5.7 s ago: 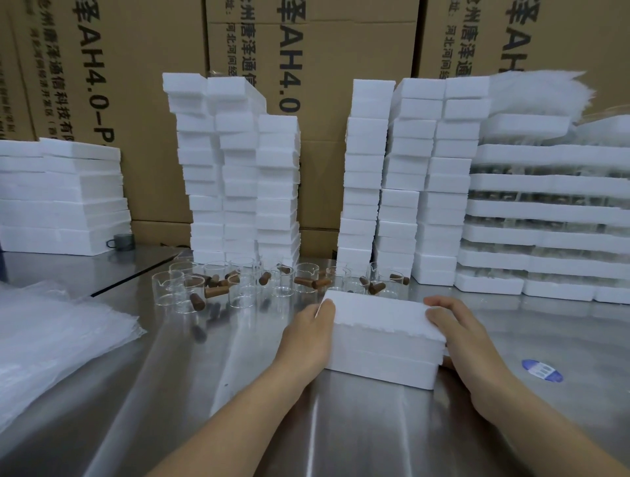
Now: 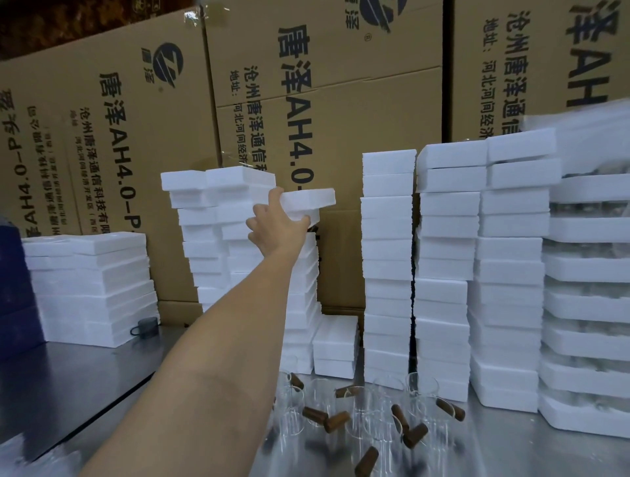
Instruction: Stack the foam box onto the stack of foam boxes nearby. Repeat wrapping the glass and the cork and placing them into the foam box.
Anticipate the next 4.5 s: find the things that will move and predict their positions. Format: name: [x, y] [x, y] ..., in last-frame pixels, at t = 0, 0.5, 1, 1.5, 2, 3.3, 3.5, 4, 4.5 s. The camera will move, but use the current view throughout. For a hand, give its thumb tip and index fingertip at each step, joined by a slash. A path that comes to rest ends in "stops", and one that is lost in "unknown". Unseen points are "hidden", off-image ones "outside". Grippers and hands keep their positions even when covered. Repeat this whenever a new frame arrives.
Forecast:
white foam box lid: [308, 199] [298, 262] hidden hidden outside hidden hidden hidden hidden
white foam box base: [303, 217] [288, 306] outside outside outside hidden hidden hidden hidden
left hand: [305, 214]/[281, 191] [301, 289]/[250, 251] outside outside outside [131, 446]/[153, 414] [29, 470]/[7, 444] outside/[11, 407] outside

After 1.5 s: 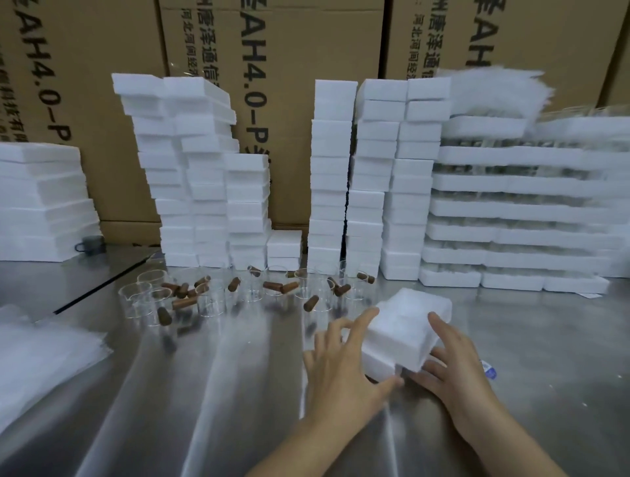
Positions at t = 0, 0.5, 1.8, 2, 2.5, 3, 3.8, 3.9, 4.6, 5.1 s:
white foam box lid: [409, 326] [464, 349] [445, 370] stops
white foam box base: [382, 363] [385, 347] [378, 364] stops
bubble wrap bag: hidden hidden hidden hidden hidden [267, 367] [298, 381] stops
glass cup with wooden handle: [317, 298] [317, 298] [317, 298] [317, 298] [317, 298] [317, 298] [317, 298] [320, 299] [332, 274] [327, 236]
left hand: [406, 372]/[374, 305] [375, 363]/[376, 339] [152, 275]/[165, 258] [45, 315]/[10, 304] [5, 261]/[15, 269] [344, 405]/[341, 362] [306, 292]/[296, 297] [309, 298]/[300, 300] [316, 293]/[324, 304] [315, 285]/[320, 277]
right hand: [428, 314]/[431, 321] [484, 335]/[483, 332] [398, 347]/[395, 336] [388, 349]/[388, 354] [393, 349]/[397, 360] [407, 347]/[418, 363] [409, 348]/[417, 360] [409, 346]/[417, 358] [361, 316]/[354, 316] [319, 306]/[318, 268]

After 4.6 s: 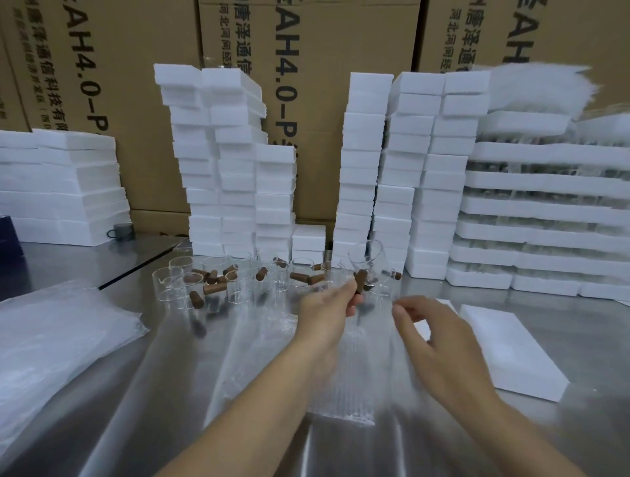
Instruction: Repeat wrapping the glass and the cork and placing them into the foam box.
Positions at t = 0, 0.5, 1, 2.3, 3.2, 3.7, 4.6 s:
glass cup with wooden handle: [366, 264] [371, 230] [384, 235] [408, 263] [392, 289] [388, 287] [365, 303]
left hand: [351, 281]/[359, 292] [356, 270]/[361, 262] [367, 275]/[372, 267] [356, 269]/[349, 257] [366, 287]/[378, 300] [361, 283]/[379, 296] [337, 276]/[358, 309]
right hand: [400, 304]/[392, 305] [363, 289]/[361, 252] [378, 292]/[370, 257] [408, 284]/[411, 277] [386, 303]/[403, 265] [384, 305]/[402, 266] [377, 314]/[374, 292]

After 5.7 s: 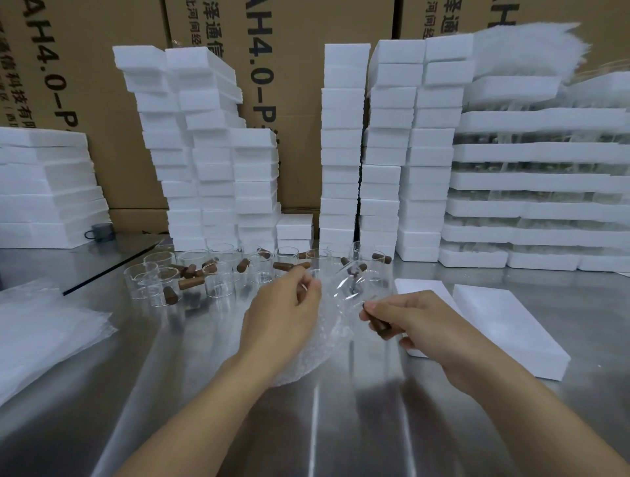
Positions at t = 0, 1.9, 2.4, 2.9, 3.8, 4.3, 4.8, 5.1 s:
bubble wrap bag: [310, 329] [387, 310] [386, 317] [383, 306] [363, 290] [358, 278] [340, 297] [342, 292]
glass cup with wooden handle: [354, 289] [347, 286] [343, 294] [340, 285] [341, 285] [340, 288] [329, 297] [331, 296]
left hand: [316, 278]/[313, 298] [359, 286]/[335, 245] [343, 277]/[334, 256] [330, 265]/[321, 251] [336, 264]/[344, 259] [329, 256]/[348, 259] [328, 258]/[346, 268] [334, 264]/[344, 267]

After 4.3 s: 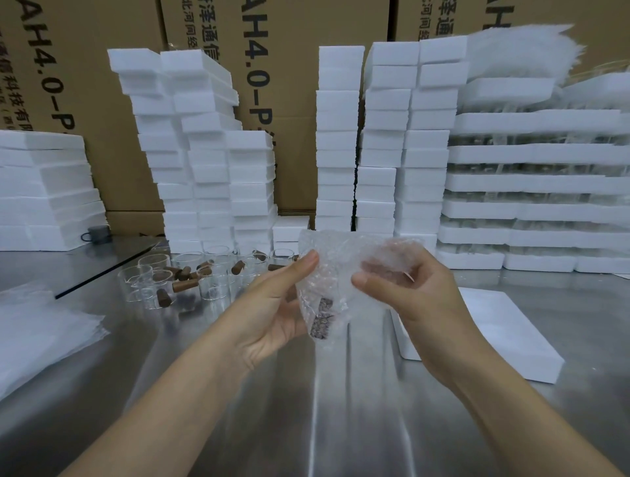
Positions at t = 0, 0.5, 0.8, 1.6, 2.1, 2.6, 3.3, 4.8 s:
bubble wrap bag: [345, 280] [328, 299] [330, 294] [325, 303] [321, 294] [326, 302] [339, 301] [314, 285]
glass cup with wooden handle: [330, 290] [320, 299] [321, 298] [323, 303] [321, 295] [325, 303] [339, 301] [312, 288]
left hand: [319, 258]/[339, 261] [319, 260]/[338, 270] [324, 266]/[335, 269] [324, 261]/[345, 278] [303, 252]/[332, 267] [322, 262]/[338, 275] [342, 271]/[330, 239] [312, 266]/[313, 278]
right hand: [355, 280]/[370, 255] [343, 308]/[334, 295] [340, 280]/[351, 307] [339, 307]/[340, 325] [342, 287]/[345, 280] [343, 288]/[347, 267] [361, 278]/[352, 278] [384, 295]/[396, 285]

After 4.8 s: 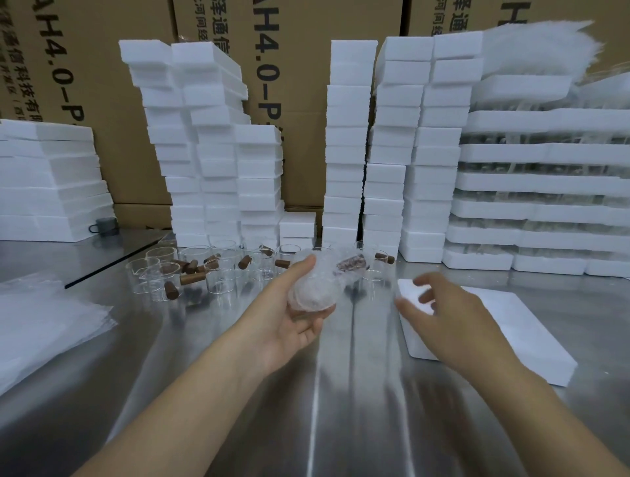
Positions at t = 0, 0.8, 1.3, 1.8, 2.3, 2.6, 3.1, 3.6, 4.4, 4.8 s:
white foam box lid: [522, 332] [522, 332] [522, 332] [522, 332] [522, 332] [522, 332] [489, 299] [347, 242] [379, 282] [370, 286]
white foam box base: [423, 320] [348, 337] [357, 347] stops
bubble wrap bag: [324, 280] [332, 300] [337, 306] [347, 306] [349, 306] [345, 326] stops
glass cup with wooden handle: [322, 283] [332, 300] [337, 307] [350, 305] [353, 307] [347, 328] stops
left hand: [322, 262]/[321, 274] [345, 318]/[330, 278] [334, 312]/[328, 277] [329, 320]/[347, 275] [335, 323]/[337, 288] [337, 299]/[341, 282] [348, 303]/[341, 271] [305, 255]/[307, 241] [330, 301]/[316, 276] [305, 295]/[311, 284]
right hand: [394, 293]/[405, 283] [385, 343]/[368, 338] [368, 326]/[364, 289] [365, 320]/[366, 315] [373, 329]/[375, 325] [386, 297]/[390, 296] [469, 308]/[462, 281] [379, 275]/[385, 243] [420, 269]/[433, 269] [411, 279]/[424, 282]

